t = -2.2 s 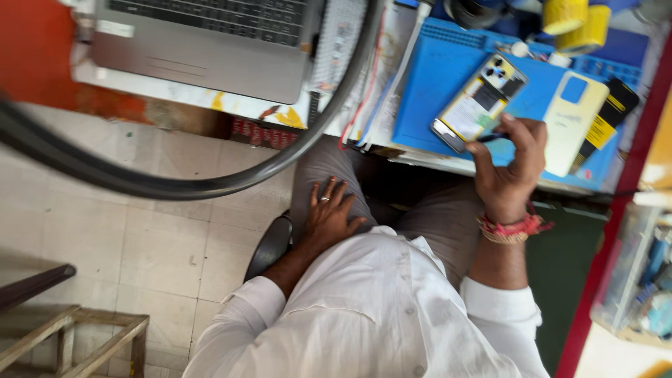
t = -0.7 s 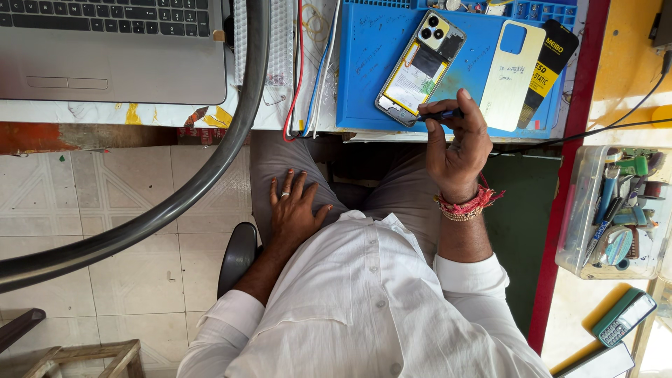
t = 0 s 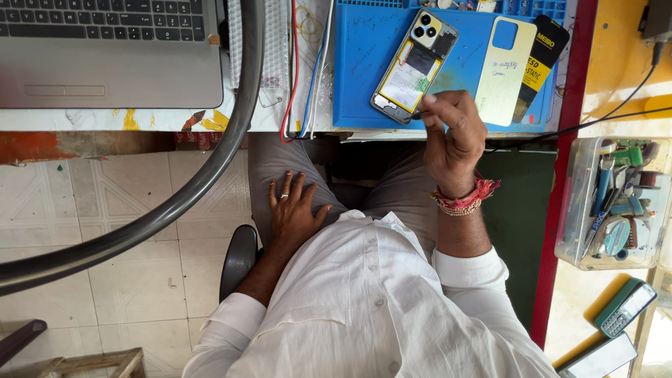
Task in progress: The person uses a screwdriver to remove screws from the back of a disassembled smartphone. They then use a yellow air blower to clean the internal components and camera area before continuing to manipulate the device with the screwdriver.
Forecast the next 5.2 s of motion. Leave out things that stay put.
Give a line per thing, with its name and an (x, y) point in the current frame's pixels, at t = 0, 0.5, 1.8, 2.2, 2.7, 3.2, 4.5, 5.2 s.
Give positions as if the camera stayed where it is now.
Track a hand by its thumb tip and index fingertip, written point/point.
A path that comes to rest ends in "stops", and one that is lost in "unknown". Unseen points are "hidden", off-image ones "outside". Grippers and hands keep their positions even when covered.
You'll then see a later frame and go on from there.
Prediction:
dark blue precision screwdriver: (423, 113) hidden hidden (442, 109) (473, 93) (423, 101) (418, 95) (416, 94)
right hand: (420, 103)/(426, 89) (427, 111)/(444, 86) (442, 111)/(447, 86) (433, 113)/(455, 82) (462, 97)/(505, 66) (419, 102)/(442, 69) (416, 95)/(420, 67) (411, 102)/(423, 63)

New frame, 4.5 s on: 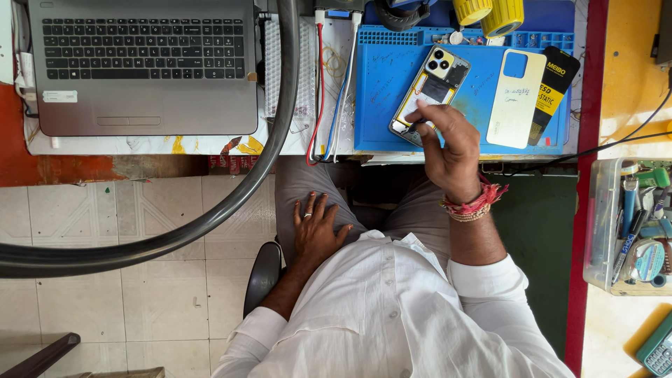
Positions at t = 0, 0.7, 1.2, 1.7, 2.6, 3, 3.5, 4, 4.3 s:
dark blue precision screwdriver: (418, 124) (417, 122) (417, 126) (417, 124) (412, 113) (400, 111) (401, 106) stops
right hand: (417, 123)/(418, 100) (414, 129)/(421, 96) (414, 131)/(418, 105) (406, 129)/(422, 99) (405, 113)/(422, 87) (394, 113)/(395, 92) (400, 112)/(396, 88) (405, 109)/(404, 83) (403, 111)/(407, 84)

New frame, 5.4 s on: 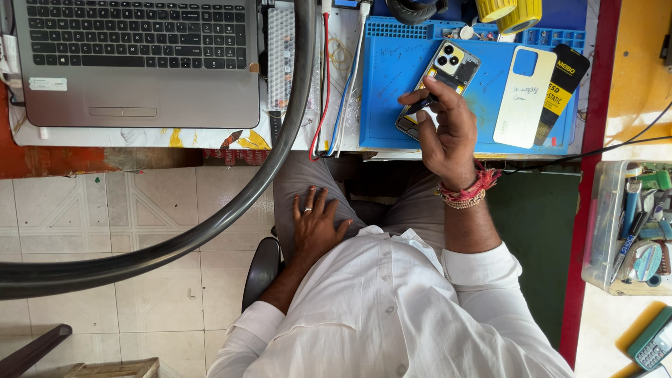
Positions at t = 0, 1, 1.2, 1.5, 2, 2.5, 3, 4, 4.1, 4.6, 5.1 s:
dark blue precision screwdriver: (418, 105) (511, 114) (467, 132) (432, 140) (406, 145) (398, 149) (399, 151) (475, 103) (480, 104) (489, 123) (425, 147)
left hand: (348, 222)/(334, 202) (393, 169)/(378, 155) (399, 141)/(392, 128) (393, 119)/(391, 116) (392, 117)/(390, 112) (396, 121)/(391, 111) (389, 109)/(388, 105) (409, 108)/(417, 96) (427, 91)/(436, 85) (465, 83)/(491, 75) (380, 144)/(380, 137)
right hand: (413, 112)/(423, 81) (495, 118)/(534, 96) (458, 129)/(462, 117) (430, 141)/(429, 130) (412, 137)/(407, 116) (408, 132)/(407, 126) (404, 132)/(403, 122) (475, 103)/(487, 87) (481, 104)/(493, 88) (482, 122)/(489, 110) (426, 136)/(423, 128)

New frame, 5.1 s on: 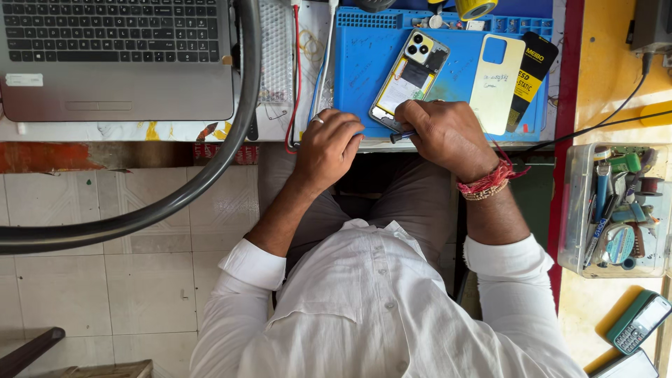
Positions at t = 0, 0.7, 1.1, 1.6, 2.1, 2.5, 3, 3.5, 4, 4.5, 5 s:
dark blue precision screwdriver: (405, 134) (405, 130) (461, 87) (422, 129) (404, 145) (401, 140) (402, 139) (464, 94) (477, 91) (473, 93) (452, 124)
left hand: (362, 134)/(361, 127) (375, 133)/(385, 119) (396, 139)/(395, 131) (392, 143)/(395, 133) (392, 142)/(393, 132) (389, 141)/(393, 133) (387, 140)/(392, 131) (408, 138)/(385, 90) (400, 134)/(385, 77) (383, 132)/(361, 87) (381, 117)/(370, 94)
right hand: (406, 124)/(402, 116) (411, 126)/(410, 111) (466, 87)/(467, 72) (423, 125)/(419, 116) (414, 131)/(404, 130) (403, 126)/(406, 125) (409, 139)/(406, 127) (467, 97)/(475, 81) (477, 92)/(479, 71) (471, 92)/(472, 87) (439, 109)/(448, 109)

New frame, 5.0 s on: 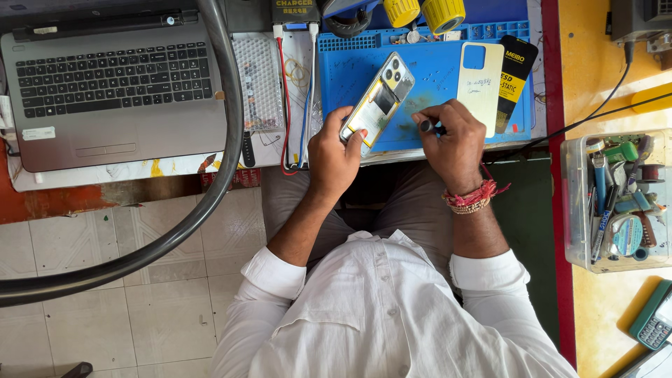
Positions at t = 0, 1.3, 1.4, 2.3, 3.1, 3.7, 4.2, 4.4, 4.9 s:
opened smartphone: (378, 103) (369, 134) (369, 134) (375, 132) (373, 132) (372, 131) (372, 129) (370, 122) (371, 121)
dark blue precision screwdriver: (432, 128) (324, 134) (320, 134) (413, 149) (478, 140) (501, 113) (486, 80) (467, 53) (433, 58)
left hand: (364, 128)/(351, 108) (380, 184)/(341, 136) (379, 184)/(342, 137) (381, 110)/(380, 109) (380, 112)/(381, 107) (377, 116)/(374, 113) (381, 157)/(368, 112) (373, 152)/(367, 109) (375, 156)/(362, 110)
right hand: (418, 115)/(426, 114) (386, 121)/(393, 109) (384, 121)/(386, 98) (410, 135)/(415, 130) (430, 126)/(427, 127) (463, 119)/(474, 126) (440, 97)/(448, 92) (443, 69)/(448, 65) (468, 111)/(500, 101)

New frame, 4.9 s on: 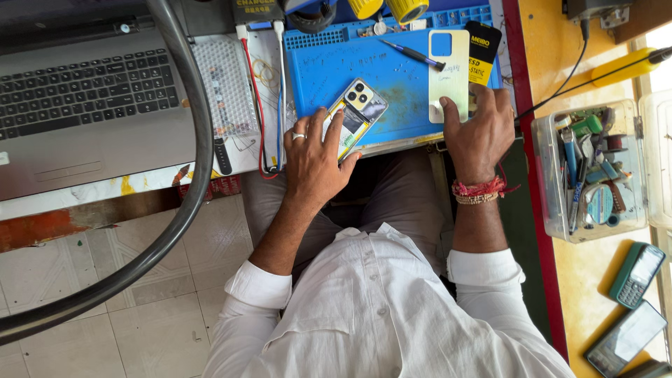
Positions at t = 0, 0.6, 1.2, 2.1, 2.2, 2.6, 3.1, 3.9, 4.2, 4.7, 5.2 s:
opened smartphone: (349, 122) (343, 121) (344, 123) (353, 133) (359, 135) (363, 129) (362, 129) (362, 133) (364, 134) (363, 133) (350, 121)
black and yellow ESD anti-static card: (480, 69) (478, 74) (483, 63) (460, 99) (472, 93) (428, 72) (414, 69) (415, 64) (415, 65) (427, 70) (432, 85)
left hand: (356, 157)/(339, 112) (354, 151)/(336, 113) (355, 152)/(338, 116) (345, 172)/(353, 160) (359, 174)/(363, 160) (380, 181)/(377, 154) (354, 113)/(354, 82) (357, 111)/(364, 79) (375, 134)/(356, 93) (372, 167)/(369, 112) (330, 142)/(363, 106)
right hand: (444, 103)/(474, 91) (460, 101)/(502, 91) (492, 42)/(514, 44) (453, 112)/(464, 110) (455, 111)/(466, 102) (395, 105)/(403, 95) (386, 104)/(393, 96) (383, 97)/(391, 90) (390, 92)/(390, 91) (405, 97)/(405, 99) (409, 112)/(413, 108)

